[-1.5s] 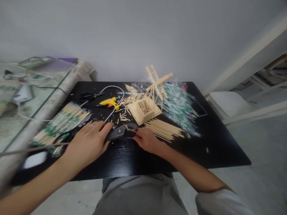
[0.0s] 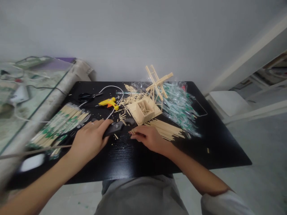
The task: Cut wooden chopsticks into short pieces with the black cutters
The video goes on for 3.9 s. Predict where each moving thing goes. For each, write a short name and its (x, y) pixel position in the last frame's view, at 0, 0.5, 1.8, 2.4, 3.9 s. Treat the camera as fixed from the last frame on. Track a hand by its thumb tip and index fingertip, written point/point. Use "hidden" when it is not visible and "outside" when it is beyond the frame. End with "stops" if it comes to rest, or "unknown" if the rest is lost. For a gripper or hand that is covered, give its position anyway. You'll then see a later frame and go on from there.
black cutters: (115, 128) (124, 126) (127, 137) (129, 136) (119, 121)
bare wooden chopstick: (133, 134) (142, 141) (140, 149) (138, 151) (147, 144)
left hand: (105, 132)/(110, 124) (127, 129)/(122, 130) (126, 139)/(128, 136) (129, 137)/(126, 141) (124, 126)/(122, 129)
right hand: (131, 136)/(131, 136) (141, 137)/(139, 135) (135, 138)/(136, 146) (134, 142)/(133, 128) (138, 136)/(137, 132)

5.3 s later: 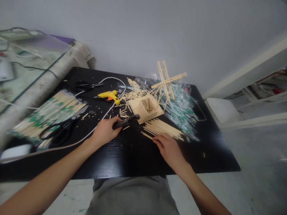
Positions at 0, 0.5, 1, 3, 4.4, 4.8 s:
black cutters: (124, 122) (125, 122) (125, 121) (21, 121) (44, 193) (123, 147)
bare wooden chopstick: (152, 139) (157, 133) hidden hidden hidden hidden
left hand: (120, 126)/(121, 125) (120, 126)/(120, 125) (120, 126)/(120, 125) (44, 130)/(33, 142) outside/(66, 197) (123, 151)/(119, 150)
right hand: (155, 140)/(152, 142) (160, 135)/(160, 134) (158, 136)/(156, 130) (120, 134)/(119, 127) (120, 195)/(114, 169) (143, 140)/(140, 137)

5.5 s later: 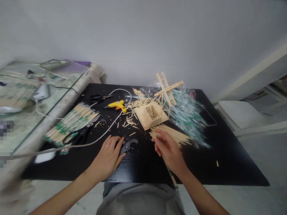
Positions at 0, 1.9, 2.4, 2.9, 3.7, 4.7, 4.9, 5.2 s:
large black-handled scissors: (83, 131) hidden hidden (113, 154) (122, 149) (133, 140) stops
clear and green chopstick wrapper: (168, 165) (169, 160) (164, 157) (162, 156) (160, 159) (141, 151) (141, 152) (145, 153)
right hand: (155, 139)/(153, 132) (157, 139)/(157, 125) (155, 136)/(155, 135) (162, 130)/(153, 134) (151, 141)/(150, 139) (140, 154)/(137, 154) (138, 154)/(136, 155) (141, 156)/(137, 156)

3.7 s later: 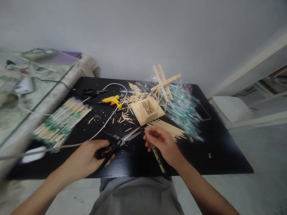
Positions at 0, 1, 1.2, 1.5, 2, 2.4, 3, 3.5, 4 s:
large black-handled scissors: (117, 145) (128, 136) (130, 138) (130, 137) (131, 137) (131, 137) (123, 132) (114, 143) (120, 145)
clear and green chopstick wrapper: (156, 153) (137, 146) (137, 147) (141, 148) (141, 149) (144, 148) (138, 146) (154, 141) (151, 140)
left hand: (113, 155)/(103, 159) (134, 149)/(129, 146) (133, 150)/(127, 148) (133, 150)/(127, 148) (132, 150)/(127, 148) (132, 148)/(125, 147) (129, 143)/(123, 142) (113, 155)/(99, 159) (117, 155)/(103, 160)
right hand: (147, 136)/(146, 135) (135, 149)/(133, 149) (134, 150)/(132, 150) (136, 151)/(133, 151) (137, 151)/(134, 151) (136, 150)/(135, 153) (135, 146)/(134, 150) (146, 134)/(141, 133) (144, 136)/(140, 131)

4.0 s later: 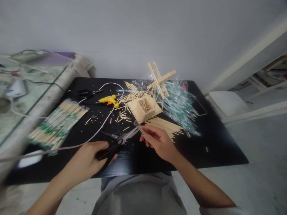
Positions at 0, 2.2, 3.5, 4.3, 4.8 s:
large black-handled scissors: (117, 144) (60, 129) stops
clear and green chopstick wrapper: (149, 137) (145, 137) (143, 136) (166, 120) (184, 110)
left hand: (116, 154)/(102, 160) (79, 187)/(78, 188) (145, 126)/(141, 130) unknown
right hand: (142, 134)/(137, 129) (143, 134)/(134, 126) (142, 131)/(142, 128) (171, 125)/(172, 125) (178, 107)/(182, 98)

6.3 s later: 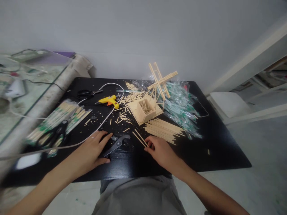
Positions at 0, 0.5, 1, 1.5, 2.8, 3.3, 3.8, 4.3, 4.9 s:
black cutters: (115, 146) (113, 128) (125, 119) (126, 121) (128, 124) stops
bare wooden chopstick: (144, 142) (149, 132) (147, 123) (146, 125) (141, 122) stops
left hand: (107, 156)/(112, 135) (111, 133)/(112, 127) (125, 125)/(122, 122) (125, 127)/(122, 126) (128, 131)/(126, 127) (127, 131)/(125, 129) (123, 131)/(124, 131) stops
right hand: (146, 149)/(144, 145) (150, 133)/(146, 133) (148, 124)/(146, 127) (144, 125)/(143, 125) (136, 122)/(138, 124) (136, 122)/(139, 126) (136, 122)/(139, 128) (136, 123)/(140, 131) (137, 123)/(138, 131)

